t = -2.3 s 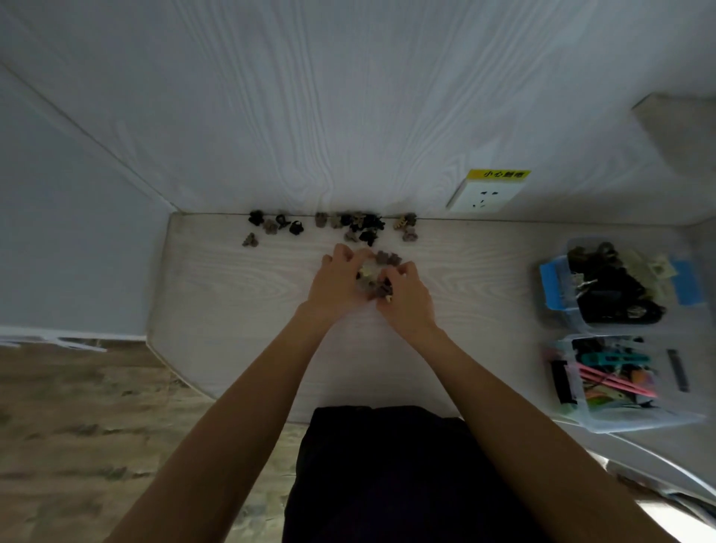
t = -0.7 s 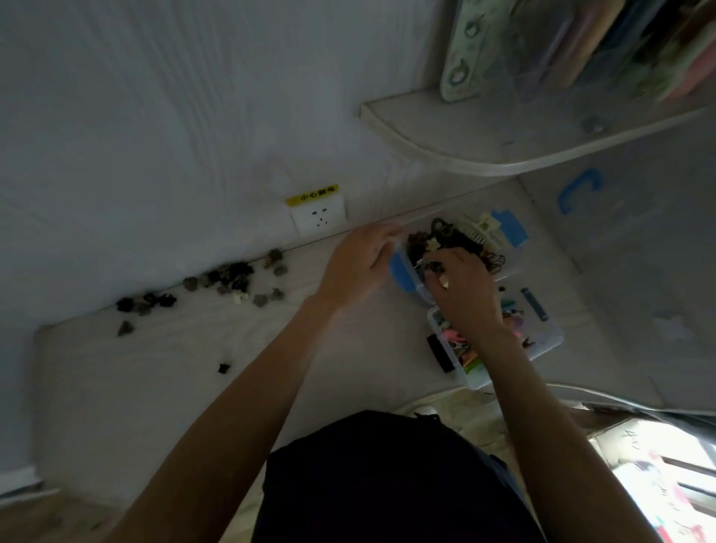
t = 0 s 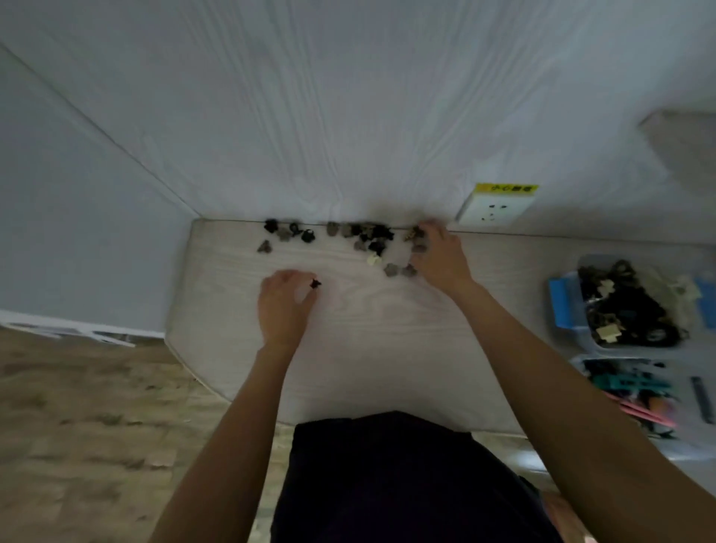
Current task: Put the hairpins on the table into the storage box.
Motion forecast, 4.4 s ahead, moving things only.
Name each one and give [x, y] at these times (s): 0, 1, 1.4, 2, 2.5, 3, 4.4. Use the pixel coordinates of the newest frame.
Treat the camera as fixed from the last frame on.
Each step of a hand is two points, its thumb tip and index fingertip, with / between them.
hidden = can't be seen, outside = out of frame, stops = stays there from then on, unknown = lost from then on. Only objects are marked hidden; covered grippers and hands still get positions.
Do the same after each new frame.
handful of small hair clips: [288, 232] [347, 249] [357, 251] [335, 278] [590, 285] [592, 295] hidden
handful of small hair clips: [416, 240] [378, 263] [377, 262] [428, 296] [670, 308] [685, 313] hidden
handful of dark hair clips: [357, 232] [361, 232] [366, 234] [366, 234] [366, 234] [366, 234] [369, 261]
handful of dark hair clips: [379, 236] [381, 232] [386, 235] [386, 235] [386, 235] [386, 235] [384, 262]
left hand: [314, 289]/[310, 278] [349, 264]/[342, 241] [360, 258]/[354, 235] [344, 282]/[338, 269] [611, 295]/[610, 277] [606, 299]/[608, 289] [373, 274]/[373, 248]
right hand: [412, 255]/[420, 223] [366, 272]/[381, 250] [369, 266]/[376, 249] [412, 294]/[421, 288] [656, 302]/[667, 295] [690, 314]/[689, 295] [375, 270]/[383, 248]

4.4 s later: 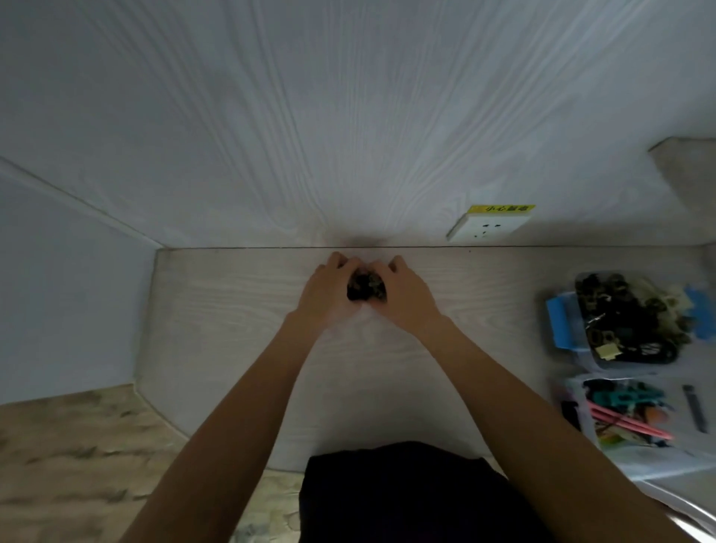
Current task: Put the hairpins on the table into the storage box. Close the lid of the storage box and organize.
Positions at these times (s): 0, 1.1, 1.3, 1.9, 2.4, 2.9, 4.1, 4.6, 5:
handful of dark hair clips: [358, 286] [375, 332] [375, 330] [380, 327] [561, 321] [650, 316] hidden hidden hidden
handful of dark hair clips: [375, 286] [424, 327] [433, 336] [419, 334] [656, 339] [705, 328] hidden hidden hidden
left hand: [364, 301]/[362, 272] [391, 339]/[389, 326] [388, 340]/[384, 320] [393, 333]/[387, 320] [584, 335]/[581, 314] [673, 328]/[690, 287] [614, 337]/[612, 305] [603, 345]/[604, 328] [604, 332]/[596, 299]
right hand: [365, 295]/[372, 271] [411, 332]/[420, 314] [422, 341]/[430, 323] [410, 336]/[419, 327] [638, 332]/[641, 330] [683, 334]/[699, 307] [667, 337]/[664, 318] [705, 350]/[687, 344] [672, 357]/[648, 353]

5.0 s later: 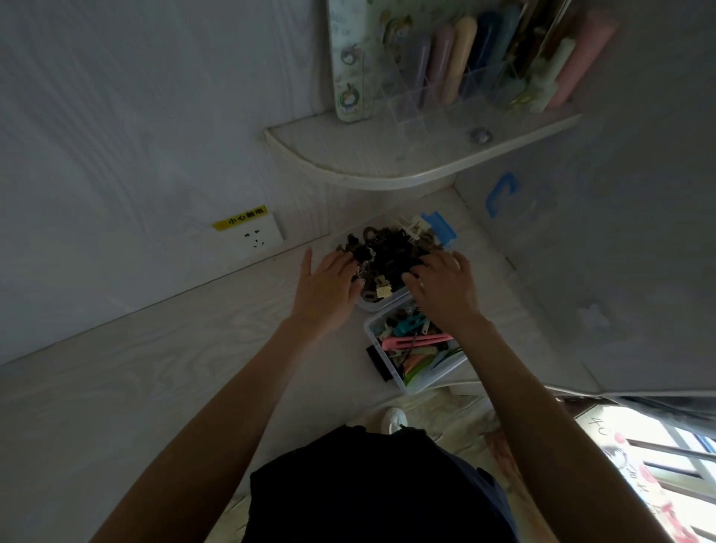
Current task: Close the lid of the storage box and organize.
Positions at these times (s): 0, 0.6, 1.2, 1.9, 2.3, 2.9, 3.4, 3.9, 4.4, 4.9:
clear storage box with blue latches: [388, 259] [388, 259] [393, 256] [381, 262] [387, 263] [395, 263] [416, 259] [457, 276] stops
clear lid with blue handle: [508, 198] [508, 198] [473, 205] [378, 237] [380, 239] [382, 239] [399, 235] [416, 230] stops
clear storage box with black latches: [417, 345] [417, 345] [417, 345] [417, 345] [417, 345] [417, 345] [417, 345] [417, 345] [428, 337] [438, 343]
clear lid with white sticker: [585, 308] [585, 308] [585, 308] [585, 308] [585, 308] [585, 308] [585, 308] [589, 317] [501, 306] [440, 334]
left hand: [361, 278]/[356, 255] [386, 299]/[385, 292] [369, 294]/[354, 268] [342, 270]/[320, 251] [341, 264]/[323, 244] [341, 264]/[327, 257] [383, 275]/[358, 250] [429, 296]/[414, 273] [390, 334]/[372, 308] [404, 341]/[369, 318]
right hand: [408, 274]/[416, 279] [534, 254]/[541, 225] [495, 235]/[487, 211] [412, 252]/[411, 241] [431, 238]/[433, 227] [430, 240]/[446, 229] [435, 256]/[445, 230] [565, 301]/[569, 270] [552, 318]/[538, 309] [454, 364]/[447, 347]

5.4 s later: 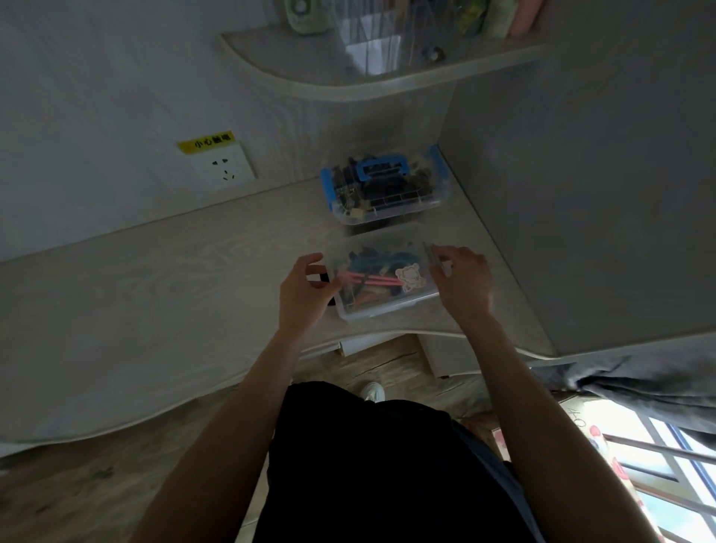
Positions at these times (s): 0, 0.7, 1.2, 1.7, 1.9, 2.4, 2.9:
clear storage box with blue latches: [385, 187] [385, 187] [385, 187] [385, 187] [385, 187] [402, 185] [419, 167]
clear storage box with black latches: [380, 279] [380, 277] [392, 288] [396, 180] [390, 168] [425, 120] [425, 120]
clear lid with white sticker: [384, 266] [379, 266] [390, 269] [395, 154] [391, 143] [426, 99] [426, 99]
left hand: [344, 273]/[322, 255] [359, 290]/[343, 269] [358, 281]/[351, 270] [351, 181]/[343, 159] [339, 186]/[327, 157] [369, 197]/[351, 183] [392, 182]/[366, 162]
right hand: [434, 262]/[434, 248] [432, 265]/[430, 249] [444, 269]/[445, 250] [444, 178]/[447, 139] [441, 167]/[442, 141] [429, 222]/[438, 189] [437, 203]/[459, 165]

